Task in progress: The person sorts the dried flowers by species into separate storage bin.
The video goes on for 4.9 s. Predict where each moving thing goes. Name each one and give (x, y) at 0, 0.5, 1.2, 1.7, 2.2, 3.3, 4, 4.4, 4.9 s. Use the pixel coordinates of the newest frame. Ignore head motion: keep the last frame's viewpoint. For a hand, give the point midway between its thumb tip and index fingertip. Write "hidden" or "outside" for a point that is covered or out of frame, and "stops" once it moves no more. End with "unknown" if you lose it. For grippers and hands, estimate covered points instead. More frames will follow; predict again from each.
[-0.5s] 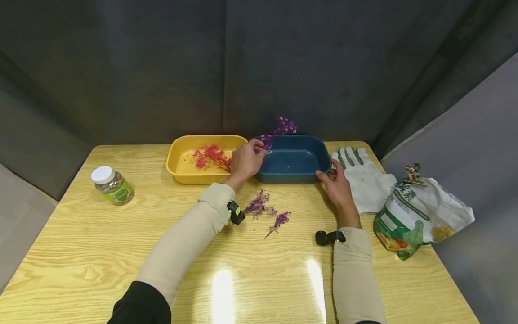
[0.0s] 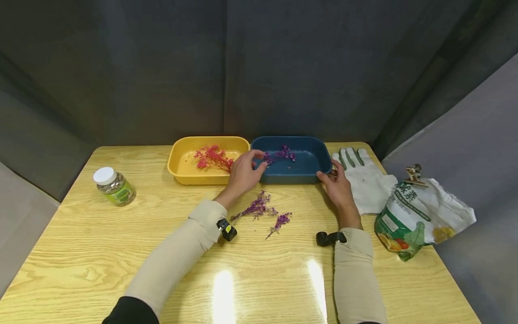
bushy purple dried flower sprig: (258, 208) (258, 208) (258, 208) (258, 208) (259, 206) (265, 193) (271, 167) (276, 161) (282, 154)
left hand: (273, 159) (267, 180) (259, 193) (257, 206) (256, 209) (262, 198) (267, 176) (272, 167) (279, 160)

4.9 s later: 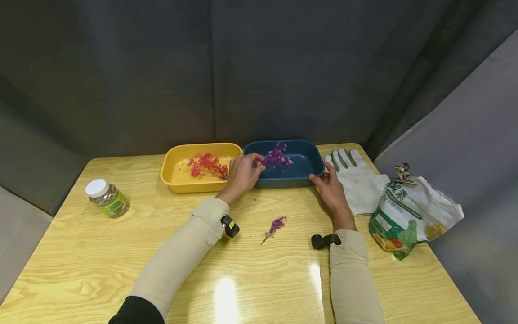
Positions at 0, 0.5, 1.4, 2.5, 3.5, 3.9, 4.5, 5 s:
bushy purple dried flower sprig: (274, 158) (279, 171) stops
small purple dried flower sprig: (275, 226) (275, 226) (275, 226) (275, 226) (277, 220) (274, 205) (266, 178) (269, 169)
left hand: (272, 164) (274, 168) (274, 193) (280, 222) (274, 221) (273, 210) (263, 184) (266, 173)

